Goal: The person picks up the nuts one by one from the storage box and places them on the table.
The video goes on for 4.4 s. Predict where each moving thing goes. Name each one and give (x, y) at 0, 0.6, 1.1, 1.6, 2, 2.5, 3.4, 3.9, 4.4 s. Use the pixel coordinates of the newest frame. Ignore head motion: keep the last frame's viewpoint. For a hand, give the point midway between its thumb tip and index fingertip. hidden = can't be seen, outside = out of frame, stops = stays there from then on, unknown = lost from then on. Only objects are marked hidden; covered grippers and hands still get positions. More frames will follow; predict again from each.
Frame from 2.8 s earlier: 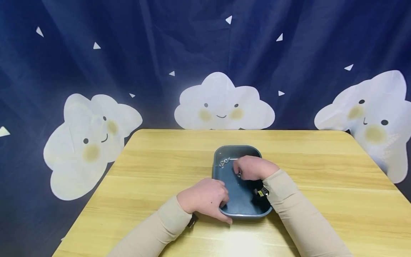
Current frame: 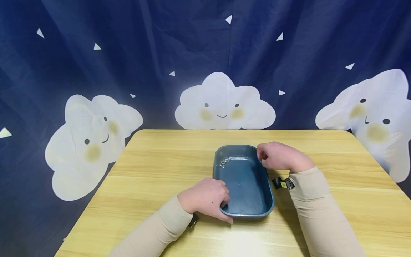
right hand: (263, 161) (269, 160) (270, 160) (271, 160) (271, 160) (270, 157) (255, 155) (240, 162) (231, 167)

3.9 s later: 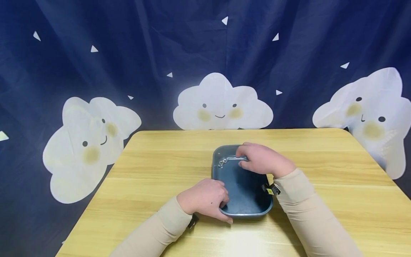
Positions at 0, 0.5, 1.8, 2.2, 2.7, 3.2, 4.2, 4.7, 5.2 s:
small silver metal nut: hidden hidden (228, 161) (231, 164) (234, 171) (235, 172) (233, 172) (235, 173) (233, 167)
right hand: (238, 162) (229, 167) (229, 168) (234, 170) (238, 172) (237, 172) (235, 173) (238, 176) (234, 168)

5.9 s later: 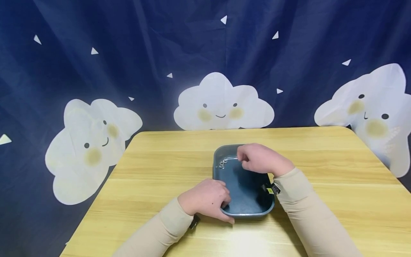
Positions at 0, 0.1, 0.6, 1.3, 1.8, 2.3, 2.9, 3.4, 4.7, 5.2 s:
right hand: (242, 162) (243, 162) (249, 159) (256, 156) (267, 155) (274, 157) (274, 160) (273, 158) (255, 160) (246, 165)

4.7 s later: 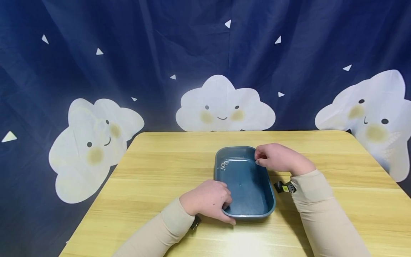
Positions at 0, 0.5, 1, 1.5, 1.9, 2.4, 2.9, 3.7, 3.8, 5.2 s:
small silver metal nut: hidden hidden hidden hidden (220, 168) (223, 168) (228, 172) (235, 179) (235, 179) (252, 164)
right hand: (257, 162) (248, 166) (236, 168) (228, 174) (225, 175) (225, 176) (230, 178) (237, 182) (237, 182) (254, 165)

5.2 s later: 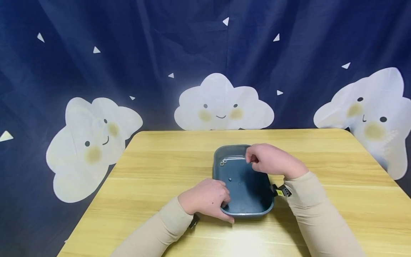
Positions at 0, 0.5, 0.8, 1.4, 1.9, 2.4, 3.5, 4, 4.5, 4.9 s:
small silver metal nut: (250, 163) (262, 157) (267, 155) (275, 158) (277, 161) (278, 161) hidden hidden (279, 162) (279, 162)
right hand: (252, 164) (264, 158) (269, 155) (277, 158) (280, 161) (280, 159) (260, 157) (241, 161) (229, 173) (228, 179)

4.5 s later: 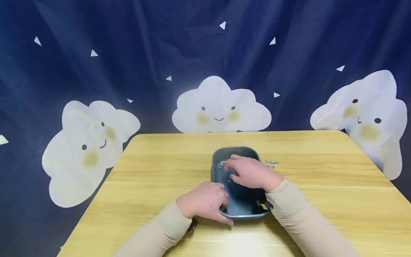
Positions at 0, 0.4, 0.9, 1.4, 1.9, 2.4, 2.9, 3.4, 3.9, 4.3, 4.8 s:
small silver metal nut: (229, 181) (229, 181) (230, 184) (234, 185) (235, 186) (238, 186) (239, 179) (250, 167) (270, 162) (276, 164) (277, 166)
right hand: (227, 175) (227, 181) (234, 189) (237, 188) (238, 188) (242, 188) (242, 181) (252, 167) (270, 163) (277, 165) (280, 166)

